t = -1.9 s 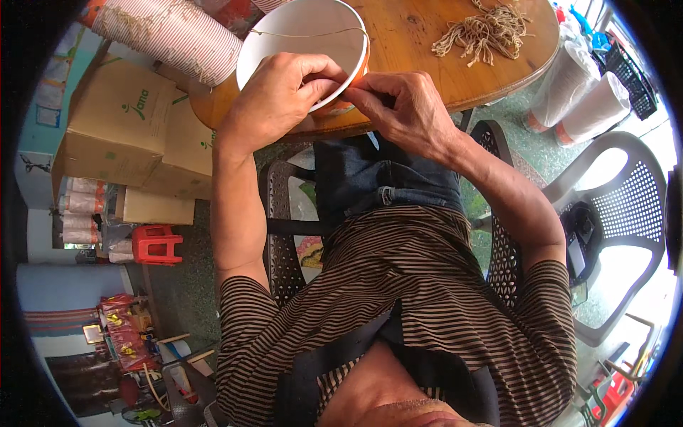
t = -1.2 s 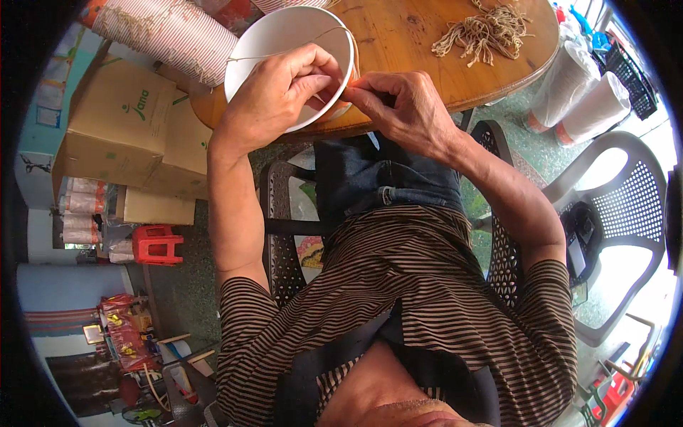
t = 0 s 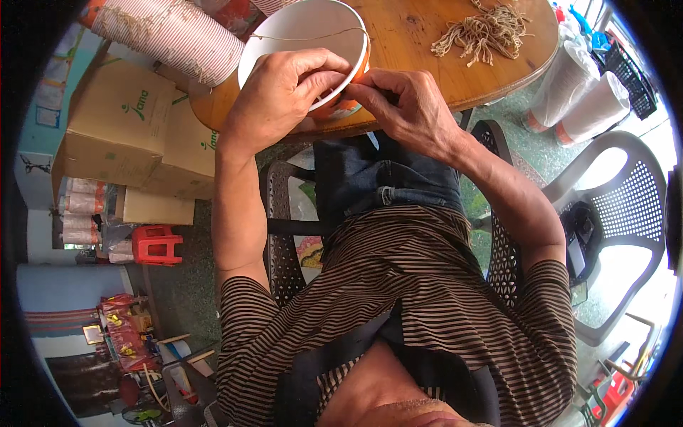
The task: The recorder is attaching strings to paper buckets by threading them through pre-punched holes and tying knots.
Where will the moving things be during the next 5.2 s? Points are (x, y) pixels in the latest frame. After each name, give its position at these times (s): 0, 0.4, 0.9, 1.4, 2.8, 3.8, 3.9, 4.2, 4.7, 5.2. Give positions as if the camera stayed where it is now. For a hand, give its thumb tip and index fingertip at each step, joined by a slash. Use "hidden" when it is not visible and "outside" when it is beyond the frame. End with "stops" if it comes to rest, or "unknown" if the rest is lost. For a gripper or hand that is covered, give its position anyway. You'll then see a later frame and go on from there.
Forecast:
orange paper bucket: (308, 56) (326, 73) (334, 61) (334, 63) (309, 81) (309, 82) (309, 82) (310, 77) (308, 82) (309, 84)
piece of tan string: (318, 36) (336, 74) (331, 82) (327, 83) (303, 67) (306, 42) (306, 41) (312, 38) (320, 40) (320, 42)
left hand: (342, 73)/(347, 67) (309, 51)/(313, 57) (300, 45)/(310, 47) (297, 49)/(306, 51) (274, 51)/(269, 45) (311, 55)/(322, 46) (317, 60)/(326, 51) (311, 52)/(314, 45) (319, 50)/(323, 48) (314, 51)/(321, 48)
right hand: (356, 94)/(352, 92) (359, 94)/(358, 94) (344, 111)/(345, 103) (341, 114)/(340, 105) (308, 54)/(304, 46) (305, 27)/(297, 25) (303, 26)/(297, 23) (343, 40)/(329, 38) (331, 65)/(323, 47) (336, 62)/(329, 47)

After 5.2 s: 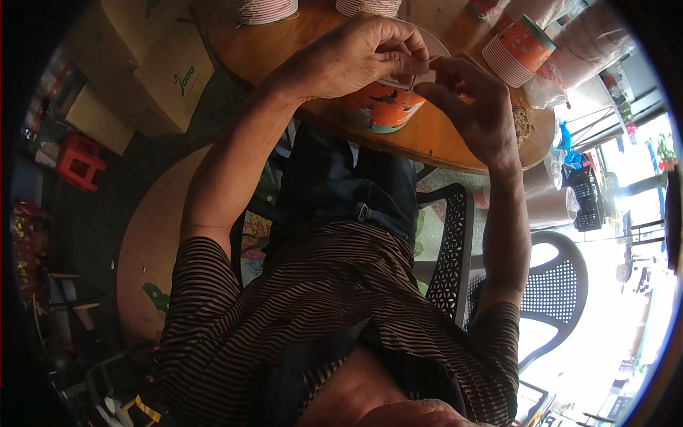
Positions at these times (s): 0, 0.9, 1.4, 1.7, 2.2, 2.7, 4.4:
orange paper bucket: (388, 85) (391, 86) (392, 85) (390, 83) (385, 76) (383, 74) (391, 50)
piece of tan string: (427, 63) (428, 70) (430, 69) (431, 69) (417, 73) (419, 55) (412, 42)
left hand: (421, 67)/(424, 68) (422, 71)/(424, 72) (421, 69)/(424, 70) (421, 68)/(424, 70) (409, 61)/(404, 54) (412, 50)/(410, 44) (403, 55)/(400, 54)
right hand: (425, 87)/(425, 71) (428, 86)/(422, 78) (426, 87)/(424, 75) (426, 84)/(422, 80) (434, 82)/(427, 79) (442, 56)/(435, 53) (420, 74)/(412, 56)

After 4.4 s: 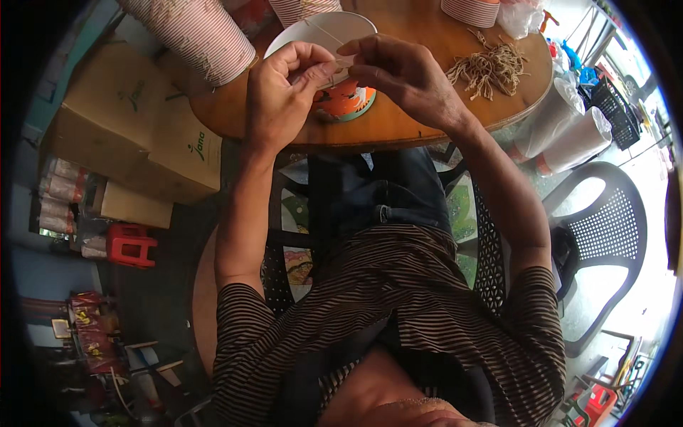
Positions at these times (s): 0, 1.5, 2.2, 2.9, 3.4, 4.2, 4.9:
orange paper bucket: (326, 62) (326, 62) (335, 61) (335, 61) (340, 59) stops
piece of tan string: (336, 45) (343, 51) (348, 46) (348, 46) (358, 43) stops
left hand: (334, 62)/(334, 61) (338, 68)/(330, 58) (340, 71)/(341, 63) (335, 75)/(336, 76) (335, 71)/(336, 70) (345, 71)/(349, 65) (344, 66)/(344, 65)
right hand: (359, 70)/(347, 56) (359, 74)/(353, 76) (358, 81)/(351, 75) (354, 86)/(352, 80) (354, 85)/(345, 72) (363, 73)/(360, 72) (382, 57)/(370, 56)

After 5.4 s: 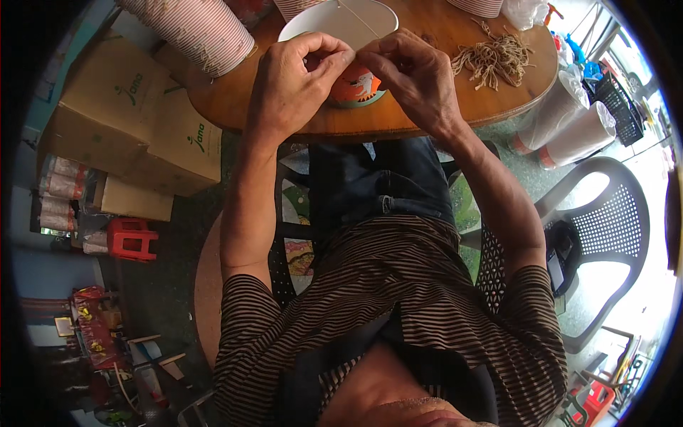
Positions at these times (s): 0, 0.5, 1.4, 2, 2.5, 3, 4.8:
orange paper bucket: (343, 48) (342, 48) (344, 48) (347, 49) (371, 54) (348, 50) outside
piece of tan string: (366, 28) (360, 25) (372, 33) (384, 34) (409, 27) (363, 38) hidden
left hand: (349, 53)/(346, 53) (349, 50)/(350, 51) (351, 63)/(347, 63) (357, 58)/(354, 57) (369, 56)/(364, 54) (337, 52)/(330, 32) (283, 68)/(279, 62)
right hand: (368, 61)/(367, 52) (374, 52)/(365, 45) (388, 55)/(382, 59) (423, 35)/(399, 29) (445, 21)/(431, 15) (424, 39)/(413, 32) outside

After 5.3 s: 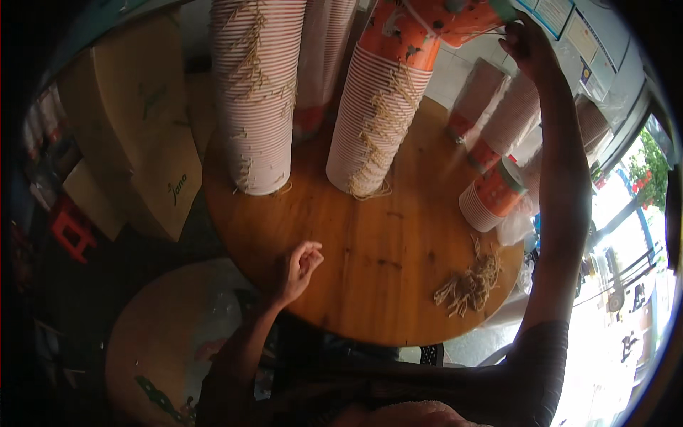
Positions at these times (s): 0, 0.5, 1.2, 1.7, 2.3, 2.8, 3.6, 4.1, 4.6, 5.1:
orange paper bucket: (457, 13) (418, 22) (406, 32) stops
piece of tan string: (470, 30) (445, 35) (429, 47) (418, 58) hidden hidden hidden hidden hidden hidden
orange paper bucket: (499, 188) (499, 188) (499, 188) (499, 188) (499, 188) (507, 190) (503, 190) (528, 163) (464, 178) (399, 261)
left hand: (320, 256)/(320, 246) (324, 263)/(325, 255) (323, 268)/(326, 260) (319, 269)/(323, 264) (363, 261)/(367, 256) (482, 226)/(493, 217) (480, 221)/(488, 211) (490, 220)/(492, 215) (465, 221)/(456, 184) (379, 283)/(377, 272)
right hand: (519, 14)/(513, 17) outside (458, 4)/(456, 13) (464, 22)/(440, 32) (508, 193)/(515, 182) (524, 194)/(531, 183) (516, 181)/(517, 181) (552, 156)/(550, 159) (510, 212)/(500, 203) (431, 304)/(426, 304)

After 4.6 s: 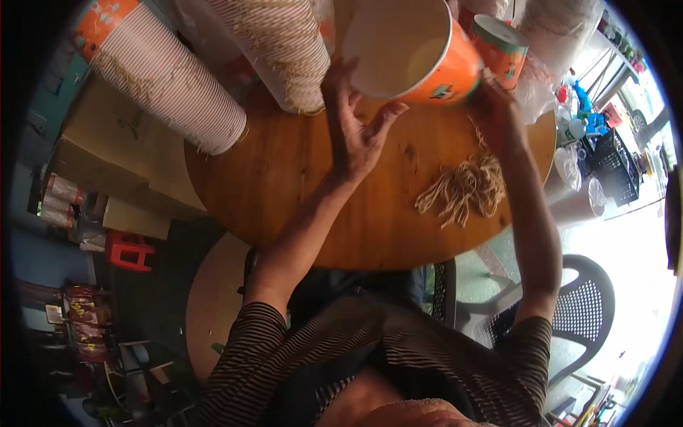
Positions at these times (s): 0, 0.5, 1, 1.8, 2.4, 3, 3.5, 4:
orange paper bucket: (416, 51) (333, 176) (328, 185) stops
bundle of tan strings: (465, 188) (465, 188) (465, 188) (465, 188) (483, 171) (483, 169) (467, 177) (462, 174)
left hand: (402, 102)/(362, 60) (306, 207)/(290, 197) (279, 229)/(274, 219) (458, 179)/(452, 173) (458, 168)/(461, 164) (454, 163)/(458, 160) (445, 150)/(441, 147) (431, 154)/(429, 152)
right hand: (491, 75)/(475, 67) (404, 217)/(404, 217) (454, 240)/(455, 235) (464, 227)/(464, 219) (463, 228)/(463, 221) (463, 229)/(463, 222) (491, 191)/(493, 180) (481, 183)/(485, 165)

